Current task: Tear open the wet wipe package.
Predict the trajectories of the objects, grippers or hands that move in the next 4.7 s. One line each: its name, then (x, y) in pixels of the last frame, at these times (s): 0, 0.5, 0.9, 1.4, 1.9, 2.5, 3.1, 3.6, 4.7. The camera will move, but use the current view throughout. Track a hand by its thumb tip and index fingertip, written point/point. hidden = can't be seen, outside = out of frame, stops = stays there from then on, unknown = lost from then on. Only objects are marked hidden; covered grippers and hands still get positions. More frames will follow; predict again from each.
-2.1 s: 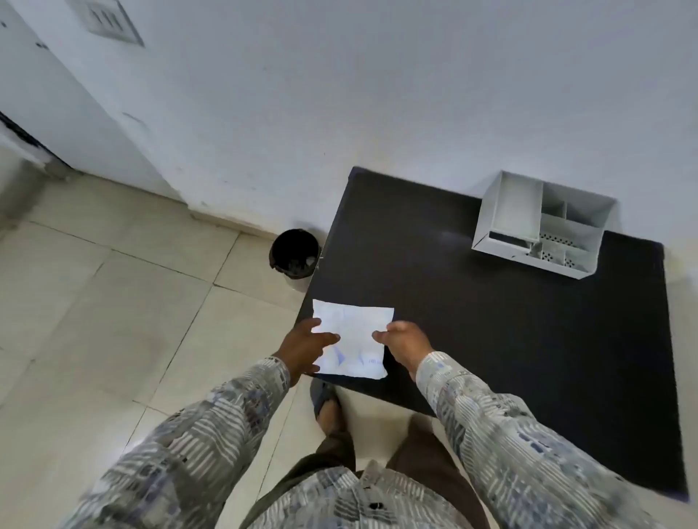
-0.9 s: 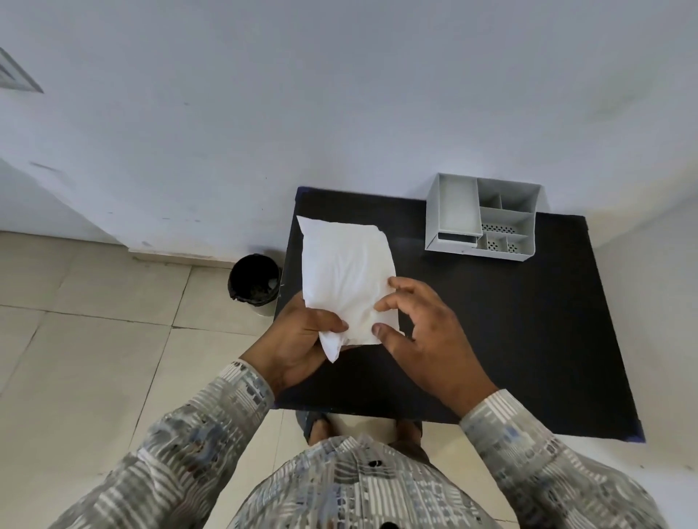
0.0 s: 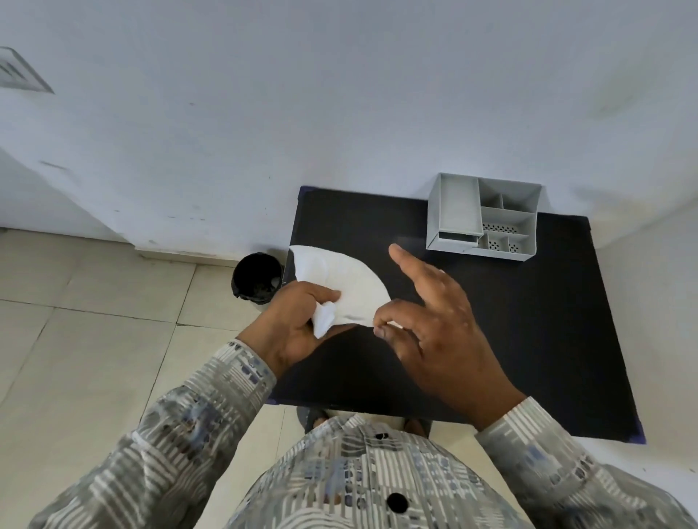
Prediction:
white wet wipe package with blue print: (344, 287) (419, 272) (420, 312) (393, 322) (369, 330) (355, 347) (355, 345) (355, 347) (368, 345)
stack of white wet wipes: hidden hidden hidden hidden hidden hidden (393, 347) (396, 348) (454, 342)
left hand: (341, 296)/(340, 277) (352, 241)/(385, 261) (374, 280)/(367, 273) (376, 291)/(369, 279) (347, 310)/(347, 305) (344, 351)/(361, 313) (348, 373)/(341, 319) (347, 371)/(341, 320) (369, 333)/(363, 306)
right hand: (378, 326)/(378, 331) (428, 268)/(411, 255) (455, 302)/(435, 291) (408, 327)/(392, 320) (395, 333)/(385, 326) (381, 349)/(382, 351) (397, 339)/(393, 339) (387, 353)/(391, 351) (471, 344)/(471, 342)

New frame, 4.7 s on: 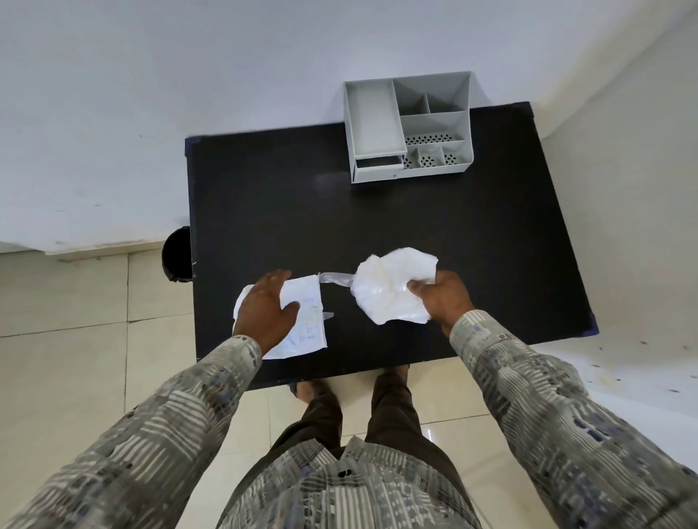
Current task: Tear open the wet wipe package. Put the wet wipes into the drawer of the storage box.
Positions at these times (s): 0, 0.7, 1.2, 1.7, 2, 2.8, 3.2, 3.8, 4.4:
white wet wipe package with blue print: (292, 316) (258, 303) stops
stack of white wet wipes: (393, 286) (405, 269) (368, 240) (416, 239) (421, 236) (427, 230) (431, 253) (434, 217) (402, 208)
left hand: (295, 301)/(284, 271) (398, 322)/(398, 301) (393, 263)/(390, 269) (442, 273)/(434, 276) (448, 266)/(438, 269) (441, 248)/(424, 232) (392, 206)/(388, 190) (447, 251)/(428, 231) (409, 212)/(387, 222)
right hand: (410, 284)/(411, 281) (416, 255)/(414, 254) (425, 234)/(416, 240) (438, 212)/(425, 207) (443, 235)/(423, 237) (441, 239)/(430, 231) (455, 265)/(446, 253) (452, 238)/(454, 231) (411, 231)/(407, 208)

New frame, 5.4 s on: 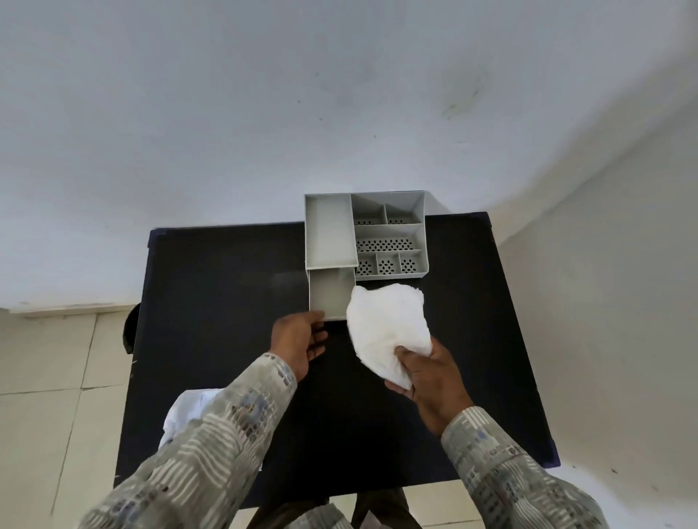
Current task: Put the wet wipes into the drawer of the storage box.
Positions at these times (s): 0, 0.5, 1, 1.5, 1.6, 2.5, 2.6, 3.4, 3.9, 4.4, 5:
stack of white wet wipes: (388, 329) (373, 327) (333, 322) (333, 300) (335, 297) (330, 298) (330, 298) (331, 290) (331, 287) (333, 285) (337, 282)
gray storage box drawer: (330, 293) (324, 304) (324, 285) (324, 285) (324, 285) (324, 285) (324, 285) (328, 287) (331, 285) (335, 280) (338, 276)
left hand: (323, 317)/(323, 317) (322, 330)/(323, 331) (321, 342)/(303, 322) (317, 318)/(318, 312) (314, 315)/(317, 311) (335, 343)/(334, 326) (328, 338)/(330, 330) (332, 339)/(331, 323) (326, 333)/(326, 309) (329, 323)/(327, 297) (324, 307)/(322, 292)
right hand: (395, 349)/(400, 329) (381, 343)/(385, 323) (355, 332)/(356, 323) (356, 306)/(348, 293) (353, 305)/(352, 295) (346, 308)/(350, 279) (345, 306)/(347, 280) (340, 331)/(349, 295) (348, 330)/(346, 291) (353, 315)/(349, 287) (363, 310)/(352, 282)

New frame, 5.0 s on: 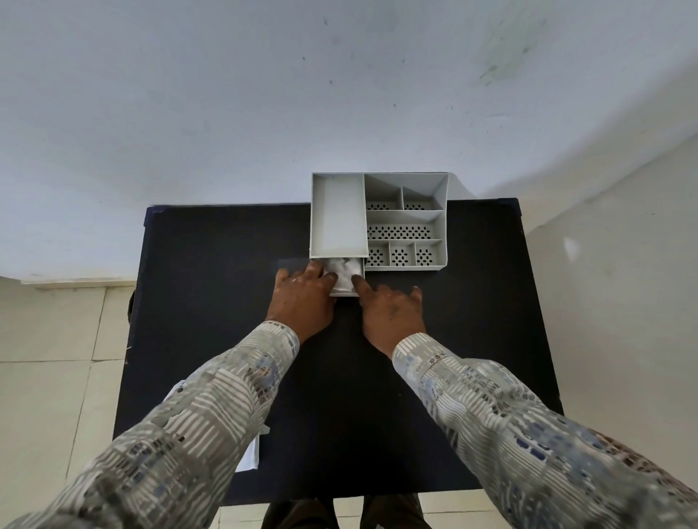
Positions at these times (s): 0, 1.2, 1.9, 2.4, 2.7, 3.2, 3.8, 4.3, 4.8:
white wet wipe package with blue print: (249, 449) (249, 449) (249, 449) (249, 449) (249, 449) (249, 449) (249, 449) (249, 449) (200, 435)
stack of white wet wipes: (344, 274) (334, 272) (331, 284) (334, 282) (336, 283) (338, 274) (336, 267) hidden hidden
gray storage box drawer: (341, 278) (335, 279) (333, 288) (338, 288) (339, 287) (339, 276) (338, 270) (336, 265) (340, 264)
left hand: (328, 301)/(327, 283) (326, 291)/(331, 284) (327, 309)/(331, 304) (326, 310)/(331, 303) (325, 309)/(327, 300) (324, 290)/(318, 271) (322, 300)/(315, 292) (312, 299)/(310, 274) (201, 422)/(167, 392)
right hand: (371, 306)/(360, 274) (357, 311)/(338, 266) (369, 302)/(341, 267) (369, 309)/(342, 272) (364, 309)/(346, 272) (354, 284)/(358, 262) (367, 307)/(361, 280) (349, 297)/(343, 270) (234, 405)/(246, 372)

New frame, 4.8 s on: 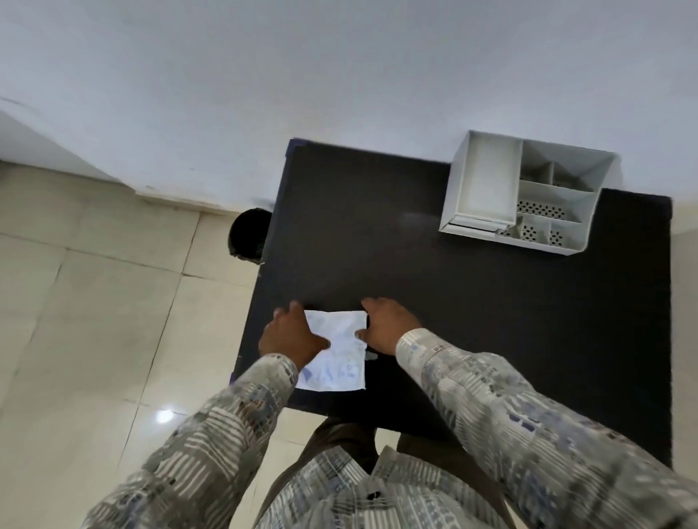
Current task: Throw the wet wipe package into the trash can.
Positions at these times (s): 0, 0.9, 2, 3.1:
white wet wipe package with blue print: (332, 350) (269, 369) (33, 286) (248, 221)
left hand: (327, 341)/(296, 309) (232, 352)/(247, 341) (12, 285)/(46, 293) (207, 218)/(211, 221)
right hand: (358, 333)/(365, 308) (328, 359)/(316, 327) (34, 293)/(52, 286) (247, 238)/(251, 241)

